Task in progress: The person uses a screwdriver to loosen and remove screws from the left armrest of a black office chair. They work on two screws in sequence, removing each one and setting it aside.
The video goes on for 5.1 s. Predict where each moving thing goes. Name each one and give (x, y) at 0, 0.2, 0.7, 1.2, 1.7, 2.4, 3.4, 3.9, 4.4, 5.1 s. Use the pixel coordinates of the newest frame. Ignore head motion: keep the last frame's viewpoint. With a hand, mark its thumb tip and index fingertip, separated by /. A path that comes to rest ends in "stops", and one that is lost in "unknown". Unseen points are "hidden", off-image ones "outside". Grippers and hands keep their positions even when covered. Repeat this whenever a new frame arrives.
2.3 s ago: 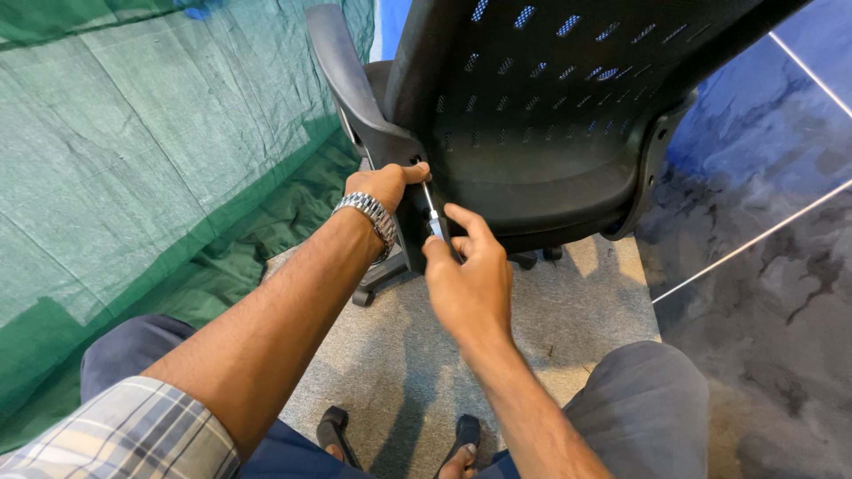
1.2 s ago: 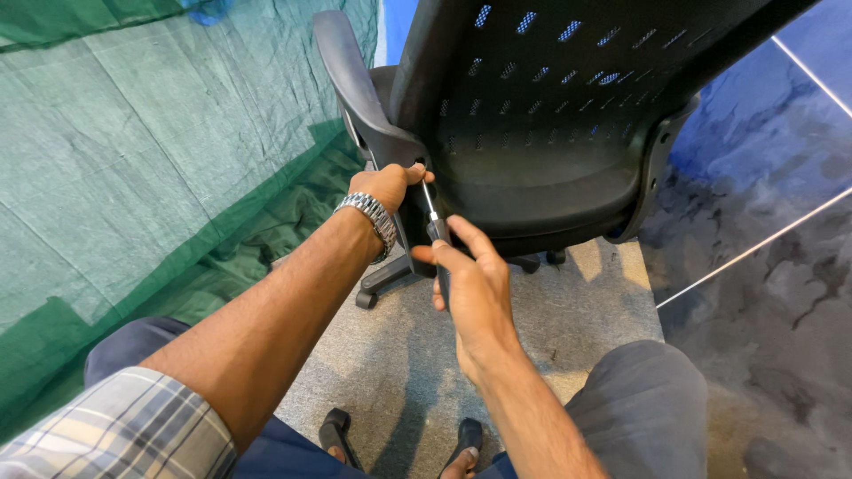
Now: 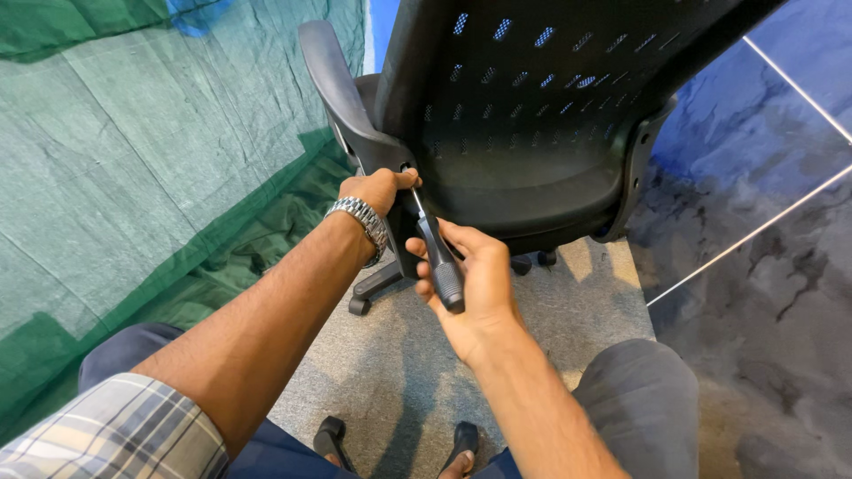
black-handled screwdriver: (431, 239) (431, 240) (434, 238) (434, 236) (435, 237) (436, 236) (427, 238) (427, 242) (428, 231) (420, 217)
left hand: (411, 173)/(413, 180) (414, 170)/(415, 180) (412, 171)/(405, 182) (406, 171)/(407, 176) (404, 171)/(410, 177) (408, 170)/(407, 179) (405, 168)/(410, 177) (408, 170)/(407, 179) (407, 168)/(406, 180) (430, 208)/(417, 236)
right hand: (447, 225)/(425, 230) (438, 227)/(421, 204) (447, 222)/(428, 217) (427, 249)/(435, 212) (447, 227)/(428, 212) (455, 233)/(432, 224) (436, 231)/(418, 211) (437, 229)/(417, 220) (425, 243)/(434, 214) (427, 235)/(426, 234)

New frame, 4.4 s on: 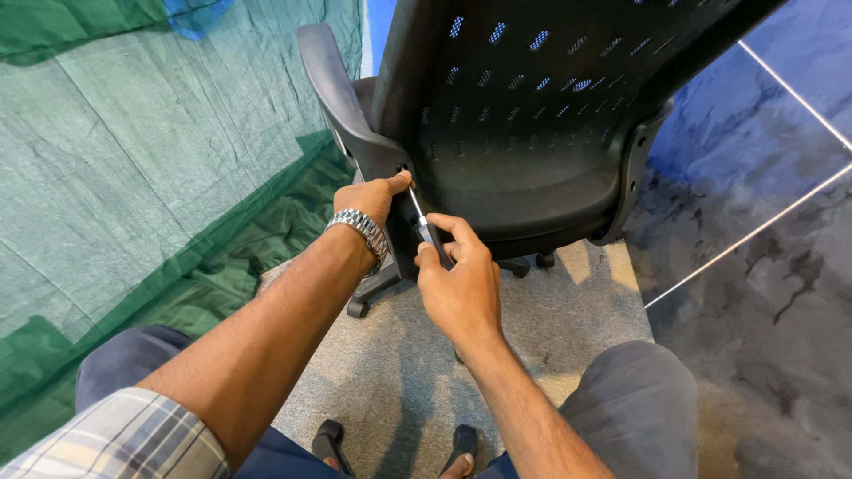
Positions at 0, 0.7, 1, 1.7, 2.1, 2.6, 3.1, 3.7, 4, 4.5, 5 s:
left hand: (407, 171)/(406, 183) (429, 212)/(417, 239) (426, 219)/(416, 237) (428, 220)/(414, 245) (422, 218)/(419, 244) (429, 220)/(422, 242) (429, 216)/(421, 244) (427, 211)/(414, 243) (424, 211)/(413, 244) (418, 204)/(407, 235) (411, 201)/(414, 231)
right hand: (425, 247)/(433, 217) (426, 238)/(425, 237) (440, 233)/(429, 231) (422, 258)/(430, 235) (434, 243)/(427, 231) (449, 241)/(423, 232) (451, 238)/(424, 229) (422, 250)/(429, 230) (433, 239)/(421, 225) (419, 243)/(428, 224) (435, 230)/(419, 216)

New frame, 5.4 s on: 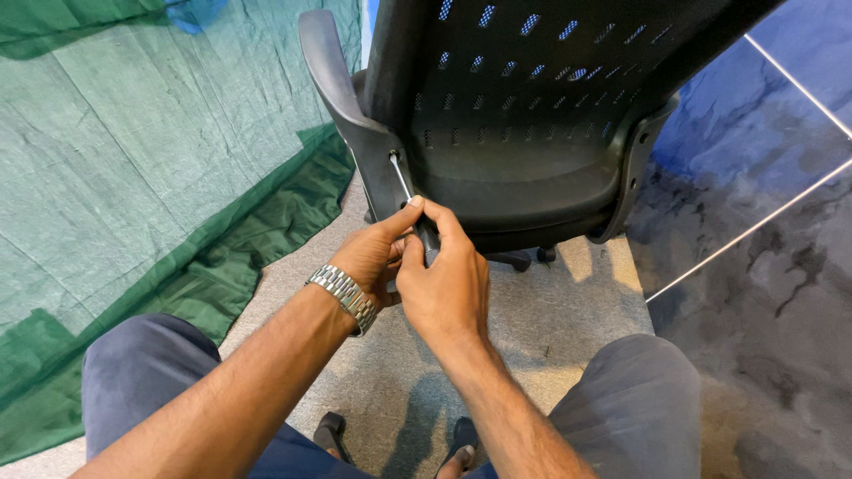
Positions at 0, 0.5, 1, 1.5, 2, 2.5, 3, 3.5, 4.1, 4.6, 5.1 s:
left hand: (414, 201)/(422, 232) (406, 207)/(408, 230) (418, 201)/(418, 231) (417, 200)/(421, 233) (417, 202)/(419, 235) (417, 202)/(415, 234) (414, 203)/(409, 234) (419, 207)/(411, 233) (417, 210)/(408, 230) (421, 206)/(419, 235) (440, 217)/(425, 245)
right hand: (412, 242)/(424, 209) (431, 227)/(424, 216) (448, 237)/(424, 214) (449, 235)/(422, 214) (449, 234)/(422, 213) (449, 237)/(421, 214) (441, 231)/(418, 214) (412, 240)/(454, 201) (426, 230)/(425, 222) (422, 234)/(444, 199) (416, 251)/(461, 198)

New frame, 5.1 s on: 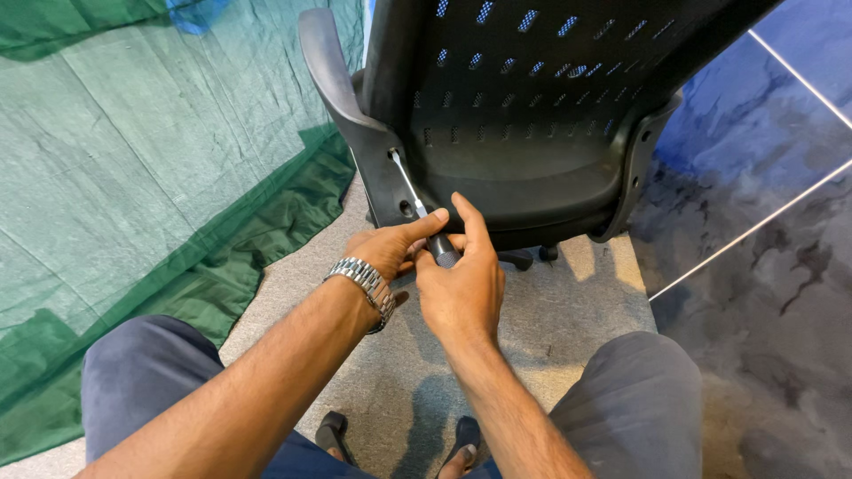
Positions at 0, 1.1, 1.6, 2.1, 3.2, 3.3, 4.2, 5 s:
black-handled screwdriver: (426, 220) (428, 219) (420, 221) (420, 219) (413, 223) stops
left hand: (441, 215)/(427, 243) (434, 205)/(416, 237) (411, 204)/(414, 223) (415, 204)/(412, 227) (414, 205)/(401, 223) (407, 203)/(399, 224) (402, 203)/(402, 228) (407, 207)/(405, 223)
right hand: (417, 248)/(462, 195) (421, 239)/(427, 220) (438, 227)/(423, 213) (416, 242)/(426, 212) (399, 242)/(431, 223) (413, 223)/(424, 214) (416, 229)/(431, 217) (398, 239)/(427, 211)

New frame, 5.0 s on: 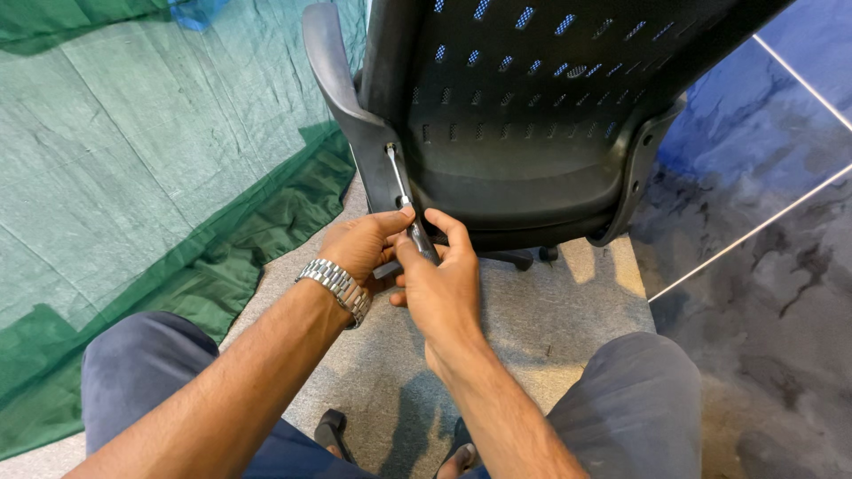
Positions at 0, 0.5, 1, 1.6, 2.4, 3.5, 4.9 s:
right hand: (397, 239)/(427, 212) (417, 237)/(421, 218) (399, 242)/(430, 220) (415, 237)/(430, 214) (394, 241)/(425, 224) (403, 237)/(448, 216) (435, 232)/(420, 215)

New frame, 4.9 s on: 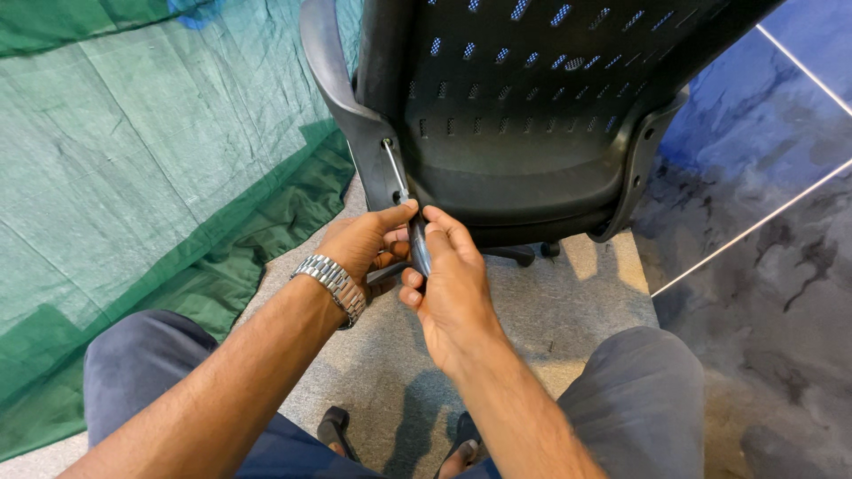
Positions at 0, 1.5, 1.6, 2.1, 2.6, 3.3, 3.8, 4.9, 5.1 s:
left hand: (409, 203)/(410, 223) (426, 207)/(417, 234) (431, 211)/(422, 233) (409, 216)/(406, 227) (414, 221)/(406, 240) (415, 217)/(410, 232) (407, 221)/(420, 234) (408, 203)/(408, 220) (423, 201)/(416, 237)
right hand: (436, 225)/(421, 208) (412, 237)/(466, 207) (408, 239)/(458, 205) (431, 235)/(428, 218) (407, 253)/(416, 220) (408, 250)/(417, 219) (422, 244)/(428, 219) (422, 223)/(429, 204) (408, 237)/(447, 206)

